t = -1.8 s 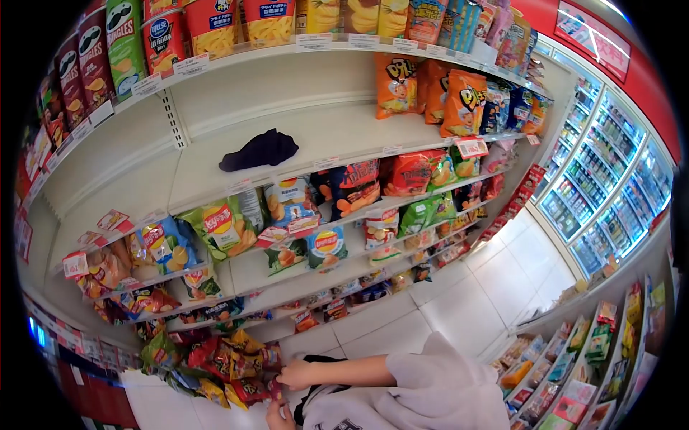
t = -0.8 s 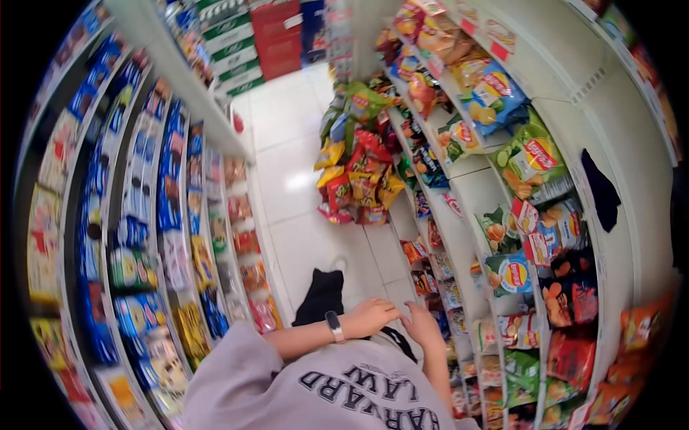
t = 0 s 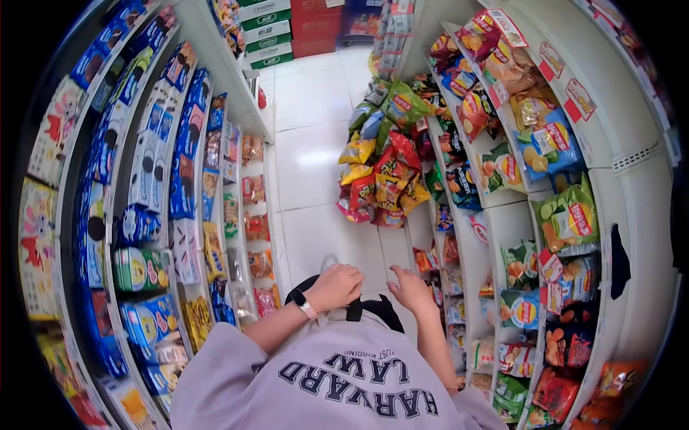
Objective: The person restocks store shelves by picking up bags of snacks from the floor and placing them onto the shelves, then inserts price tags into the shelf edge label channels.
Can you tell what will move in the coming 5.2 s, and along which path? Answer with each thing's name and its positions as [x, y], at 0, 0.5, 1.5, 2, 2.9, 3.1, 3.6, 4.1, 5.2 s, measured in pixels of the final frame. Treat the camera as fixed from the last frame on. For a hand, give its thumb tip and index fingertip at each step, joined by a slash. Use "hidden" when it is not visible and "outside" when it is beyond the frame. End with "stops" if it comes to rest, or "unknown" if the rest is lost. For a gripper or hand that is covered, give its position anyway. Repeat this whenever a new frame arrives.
left hand: [358, 287]/[355, 284] [361, 238]/[358, 235] [347, 183]/[342, 179] [340, 172]/[336, 167] [379, 173]/[380, 168] [422, 190]/[428, 185] [419, 220]/[421, 218] [409, 214]/[410, 210] [368, 174]/[375, 172]
right hand: [389, 285]/[393, 269] [405, 240]/[410, 230] [396, 180]/[396, 172] [411, 192]/[415, 187] [428, 206]/[434, 203] [431, 231]/[435, 231] [424, 225]/[432, 226] [411, 219]/[421, 218] [368, 201]/[373, 201]

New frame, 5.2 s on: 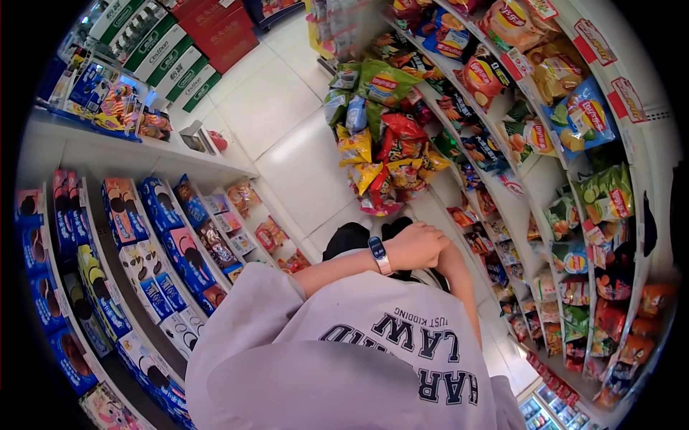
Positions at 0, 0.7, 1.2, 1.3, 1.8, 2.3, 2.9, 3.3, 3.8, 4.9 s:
left hand: [433, 253]/[438, 246] [443, 246]/[449, 239] [473, 262]/[484, 254] [484, 272]/[496, 265] [582, 325]/[588, 321] [634, 287]/[644, 284] [633, 283]/[642, 282] [634, 287]/[642, 288] [633, 287]/[643, 286] [634, 280]/[644, 278]
right hand: [427, 251]/[430, 245] [430, 243]/[433, 232] [456, 255]/[458, 246] [475, 265]/[476, 256] [548, 329]/[555, 322] [542, 346]/[546, 340] [541, 340]/[545, 335] [536, 344]/[540, 339] [623, 328]/[627, 323] [640, 287]/[638, 286]

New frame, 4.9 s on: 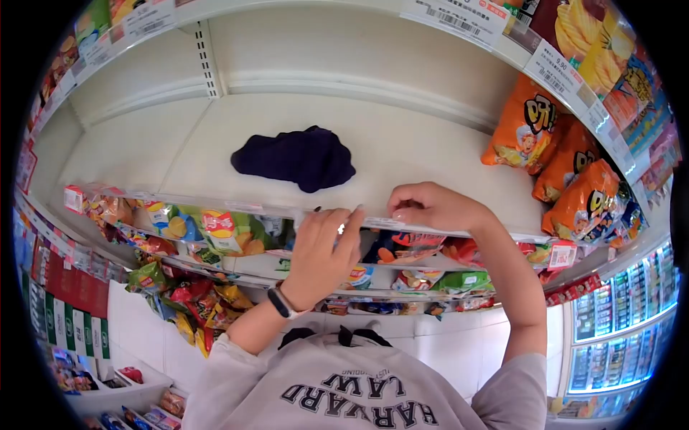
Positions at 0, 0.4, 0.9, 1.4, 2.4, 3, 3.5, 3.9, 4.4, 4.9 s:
left hand: [349, 240]/[358, 213] [343, 240]/[356, 217] [336, 243]/[350, 224] [342, 243]/[351, 229] [340, 244]/[349, 228] [341, 244]/[350, 230] [338, 245]/[352, 228] [336, 246]/[350, 231] [343, 247]/[350, 233] [342, 246]/[351, 231]
right hand: [393, 218]/[395, 217] [392, 217]/[393, 217] [389, 220]/[391, 220] [370, 211]/[395, 217] [363, 219]/[379, 212] [369, 219]/[376, 214] [378, 209]/[384, 206] [372, 219]/[373, 214] [376, 215]/[384, 212] [382, 216]/[385, 212]

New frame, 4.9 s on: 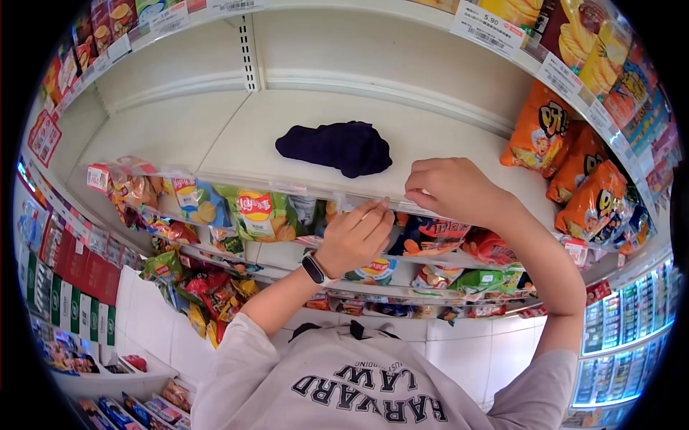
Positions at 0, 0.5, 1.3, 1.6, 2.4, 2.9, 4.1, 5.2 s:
left hand: [379, 227]/[389, 212] [353, 237]/[353, 213] [364, 231]/[373, 211] [371, 230]/[381, 213] [372, 231]/[379, 216] [372, 232]/[377, 217] [370, 232]/[371, 221] [373, 230]/[381, 216]
right hand: [418, 198]/[421, 195] [390, 202]/[377, 195] [423, 188]/[418, 184] [449, 213]/[442, 197] [447, 227]/[446, 211] [443, 228]/[444, 209] [436, 234]/[443, 214] [439, 221]/[447, 204]

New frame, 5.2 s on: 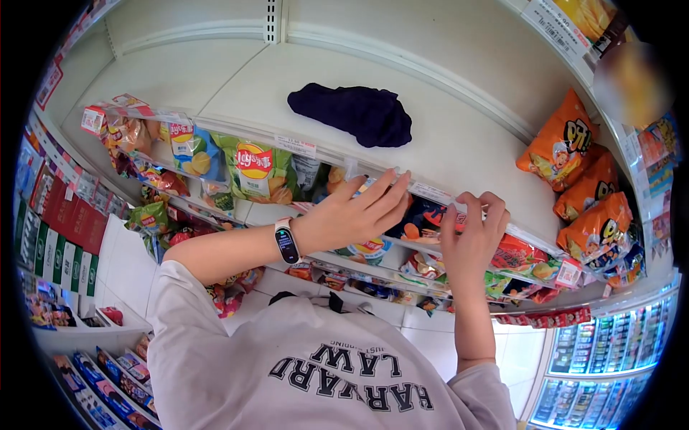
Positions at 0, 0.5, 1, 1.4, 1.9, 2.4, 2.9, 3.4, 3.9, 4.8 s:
small white price tag: [432, 193] [432, 193] [432, 193] [432, 193] [432, 193] [432, 193] [432, 193] [432, 193] [432, 193] [444, 201]
left hand: [381, 208]/[393, 195] [392, 208]/[412, 183] [393, 209]/[410, 184] [393, 211]/[407, 188] [390, 207]/[407, 182] [388, 213]/[405, 186] [388, 211]/[404, 184] [392, 210]/[411, 183] [401, 204]/[411, 185] [401, 213]/[403, 194]
right hand: [452, 212]/[465, 196] [452, 210]/[461, 201] [457, 205]/[460, 200] [454, 209]/[461, 200] [453, 215]/[459, 199] [453, 216]/[461, 200] [451, 216]/[461, 201] [451, 220]/[462, 202] [454, 216]/[463, 203] [426, 185]/[427, 178]

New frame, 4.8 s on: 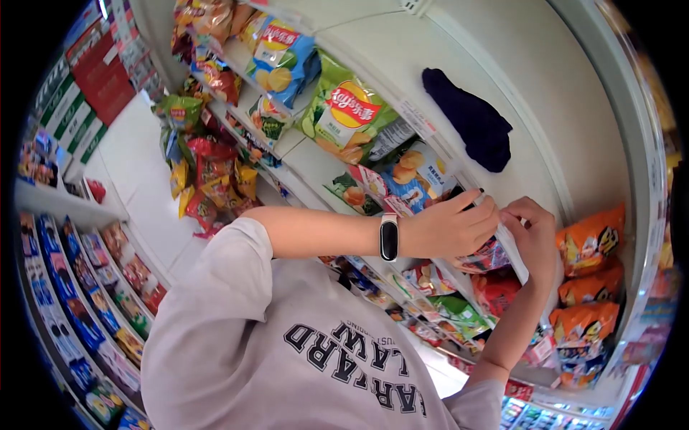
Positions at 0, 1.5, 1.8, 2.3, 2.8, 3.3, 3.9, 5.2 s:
small white price tag: [506, 239] hidden hidden [504, 241] [501, 239] [505, 234] [506, 230] [556, 303]
left hand: [472, 231]/[486, 217] [474, 233]/[486, 217] [468, 231]/[477, 220] [473, 224]/[488, 215] [477, 224]/[488, 215] [475, 226]/[489, 213] [475, 225]/[492, 211] [493, 242]/[516, 236]
right hand: [501, 218]/[505, 213] [412, 292]/[422, 257] [495, 231]/[494, 215] [516, 216]/[518, 208] [507, 224]/[509, 219] [512, 225]/[515, 222] [508, 220]/[513, 219] [563, 292]/[561, 286]

